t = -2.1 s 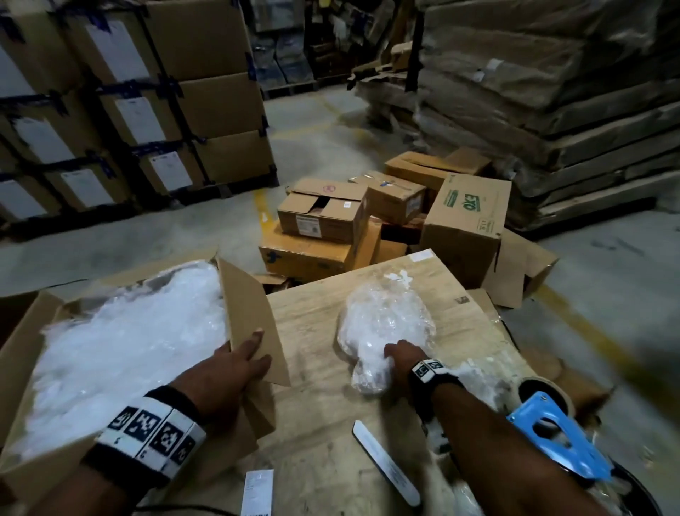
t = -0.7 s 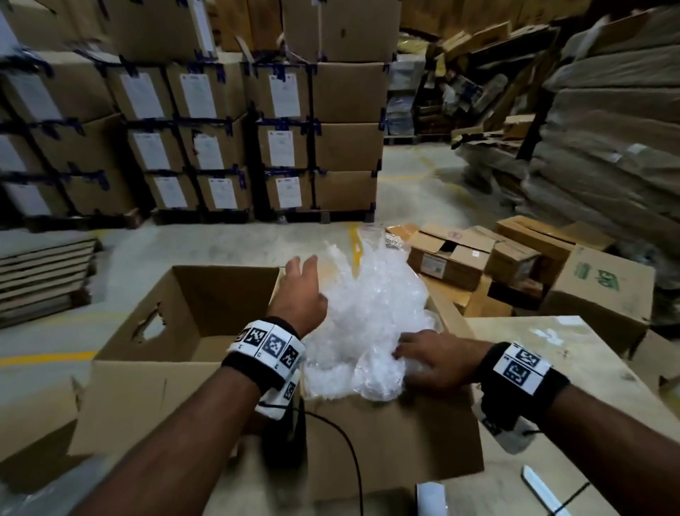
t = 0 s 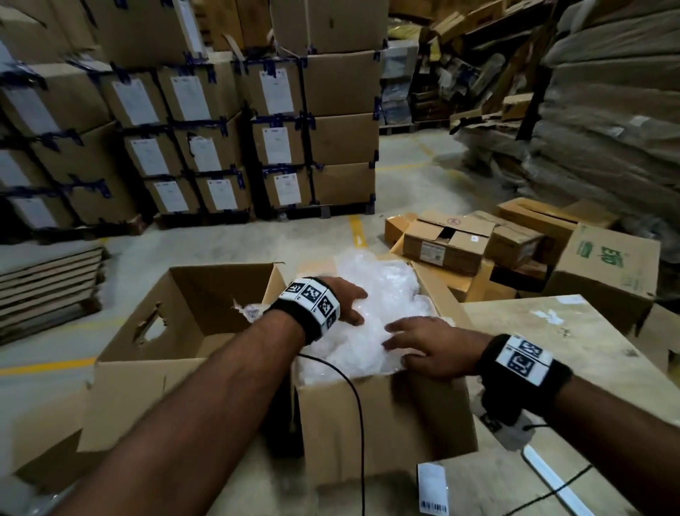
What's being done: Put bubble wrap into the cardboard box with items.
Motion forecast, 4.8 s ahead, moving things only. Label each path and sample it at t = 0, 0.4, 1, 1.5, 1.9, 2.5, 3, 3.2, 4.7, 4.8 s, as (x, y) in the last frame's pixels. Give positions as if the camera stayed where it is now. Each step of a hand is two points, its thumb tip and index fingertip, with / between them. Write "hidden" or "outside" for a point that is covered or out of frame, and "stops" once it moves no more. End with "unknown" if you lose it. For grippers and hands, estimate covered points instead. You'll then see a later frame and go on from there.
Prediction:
bubble wrap sheet: (377, 309) (384, 310) (385, 288) (373, 293) (360, 307) (369, 301) (371, 305) (363, 328) (356, 341) (356, 340)
left hand: (364, 319)/(364, 288) (358, 285)/(354, 283) (353, 243)/(357, 252) (349, 252)/(343, 258) (298, 256)/(302, 244) (340, 335)/(326, 320) (347, 329)/(327, 296) (350, 335)/(332, 298) (295, 301)/(286, 300) (294, 304)/(290, 305)
right hand: (400, 358)/(380, 342) (375, 396)/(364, 359) (362, 370)/(364, 292) (360, 337)/(359, 335) (385, 359)/(408, 358) (364, 390)/(368, 365) (366, 389)/(388, 378) (355, 318)/(360, 320) (316, 295)/(320, 296) (323, 299)/(324, 300)

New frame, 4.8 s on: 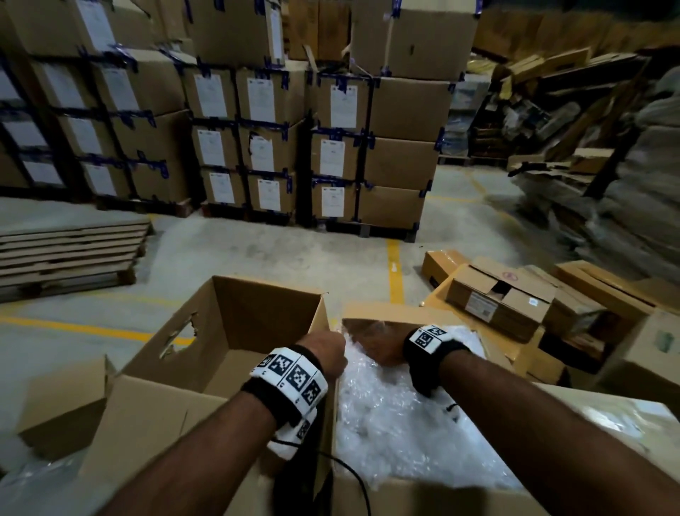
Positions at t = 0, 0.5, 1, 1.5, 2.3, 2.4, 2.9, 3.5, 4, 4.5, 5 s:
bubble wrap sheet: (402, 413) (402, 424) (397, 427) (429, 403) (484, 415) (481, 409) (481, 435) (467, 394) (449, 388) (486, 428) (456, 403)
cardboard box with packed items: (423, 436) (423, 436) (423, 436) (418, 454) (430, 464) (431, 463) (425, 448) (425, 450) (425, 450) (437, 476) (434, 469)
left hand: (339, 355)/(333, 352) (326, 359)/(347, 364) (351, 373)/(358, 368) (379, 421)/(357, 362) (400, 473)/(392, 366) (398, 472)/(393, 367) (469, 404)/(446, 346) (436, 436)/(447, 358) (412, 439)/(434, 413) (432, 442)/(438, 416) (347, 446)/(367, 426)
right hand: (369, 351)/(368, 350) (370, 374)/(350, 356) (370, 388)/(351, 382) outside/(384, 467) outside/(460, 476) (462, 504)/(465, 441) (446, 485)/(459, 443) (451, 439)/(469, 395) (456, 448)/(461, 408) (572, 503)/(526, 473) outside/(520, 491)

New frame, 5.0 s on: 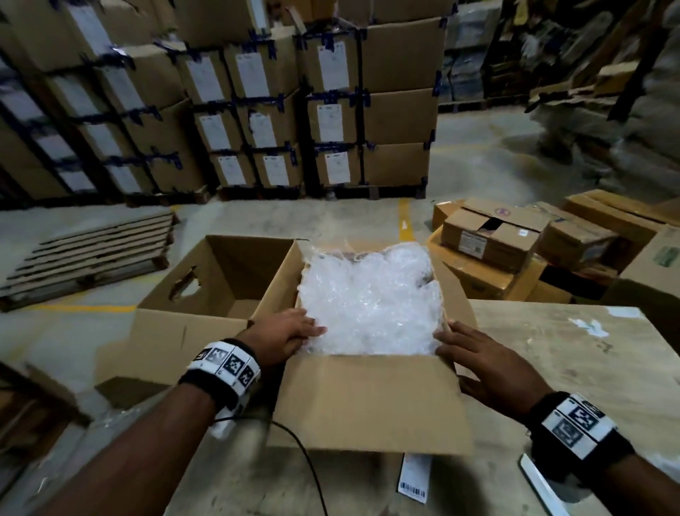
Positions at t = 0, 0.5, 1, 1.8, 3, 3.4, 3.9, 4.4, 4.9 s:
bubble wrap sheet: (370, 301) (370, 301) (344, 268) (390, 275) (402, 273) (403, 274) (362, 270) (382, 278) (382, 278)
cardboard box with packed items: (372, 351) (362, 335) (359, 335) (372, 319) (372, 321) (373, 315) (377, 324) (397, 322) (393, 335)
left hand: (303, 339)/(321, 327) (319, 313)/(311, 299) (329, 288)/(318, 266) (410, 259)/(421, 255) (391, 291)/(393, 256) (394, 288)/(396, 270) (329, 264)/(321, 254) (359, 244)/(347, 237) (343, 270)/(360, 262)
right hand: (448, 390)/(436, 358) (425, 338)/(445, 287) (337, 338)/(350, 301) (341, 339)/(355, 323) (341, 339)/(356, 324) (340, 339)/(354, 321) (334, 356)/(364, 336) (364, 361)/(393, 337) (364, 367)/(382, 309)

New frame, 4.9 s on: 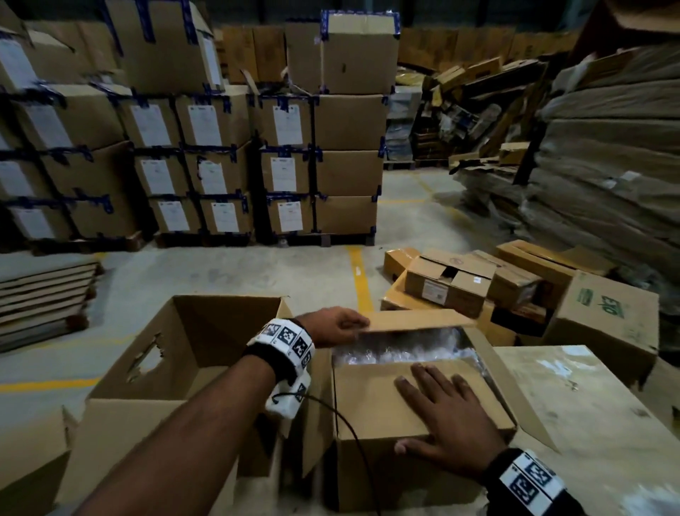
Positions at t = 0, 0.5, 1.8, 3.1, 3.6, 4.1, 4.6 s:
cardboard box with packed items: (414, 404) (404, 404) (411, 396) (400, 401) (409, 403) (410, 399) (408, 392)
left hand: (351, 334)/(365, 324) (359, 374)/(359, 345) (293, 378)/(279, 360) (384, 414)/(356, 378) (384, 412)/(353, 386) (410, 416)/(376, 381) (467, 428)/(454, 382)
right hand: (395, 447)/(398, 375) (382, 397)/(391, 347) (416, 378)/(421, 347) (516, 394)/(529, 391) (543, 357)/(488, 353) (483, 398)/(464, 370) (484, 456)/(476, 394)

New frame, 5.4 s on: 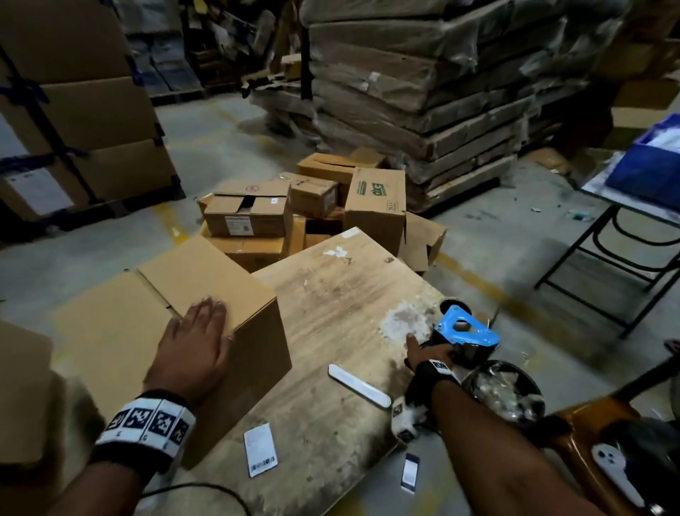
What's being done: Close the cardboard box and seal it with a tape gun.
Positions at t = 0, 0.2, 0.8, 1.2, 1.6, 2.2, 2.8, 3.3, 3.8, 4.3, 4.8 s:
cardboard box with packed items: (175, 340) (176, 339) (192, 336) (197, 354) stops
blue tape gun: (463, 334) (464, 326) (355, 221) (118, 221) (81, 237) (51, 242) (47, 227) (12, 221) (6, 212) outside outside
left hand: (230, 332)/(220, 301) (230, 333)/(218, 300) (237, 308)/(218, 319) (161, 286)/(182, 296) (141, 239)/(155, 255) (116, 240)/(124, 271) (126, 261)/(132, 264) (126, 263)/(120, 270) (117, 252)/(117, 258) (77, 239)/(109, 264) (108, 266)/(102, 273)
right hand: (408, 340)/(448, 350) (416, 347)/(448, 347) (345, 276)/(352, 261) (186, 296)/(184, 285) (176, 306)/(179, 288) (172, 312)/(166, 298) (164, 302)/(164, 284) (152, 296)/(145, 281) (145, 287)/(134, 271) (156, 298)/(146, 281) (150, 300)/(138, 286)

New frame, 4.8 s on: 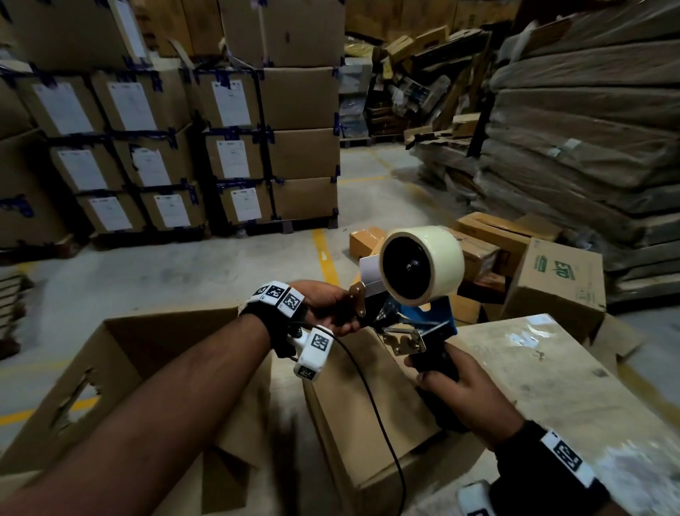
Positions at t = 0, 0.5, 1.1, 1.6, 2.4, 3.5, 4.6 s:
blue tape gun: (410, 300) (420, 302) (408, 304) (415, 303) (430, 351) stops
left hand: (360, 311)/(364, 320) (369, 319)/(363, 324) (355, 313)/(365, 303) (361, 315)/(365, 313) (345, 295)/(343, 299) (354, 292)/(354, 300) (334, 305)/(329, 302)
right hand: (416, 369)/(409, 351) (426, 376)/(414, 353) (418, 367)/(415, 363) (421, 368)/(418, 360) (455, 428)/(453, 424) (451, 435)/(449, 423) (448, 433)/(444, 422)

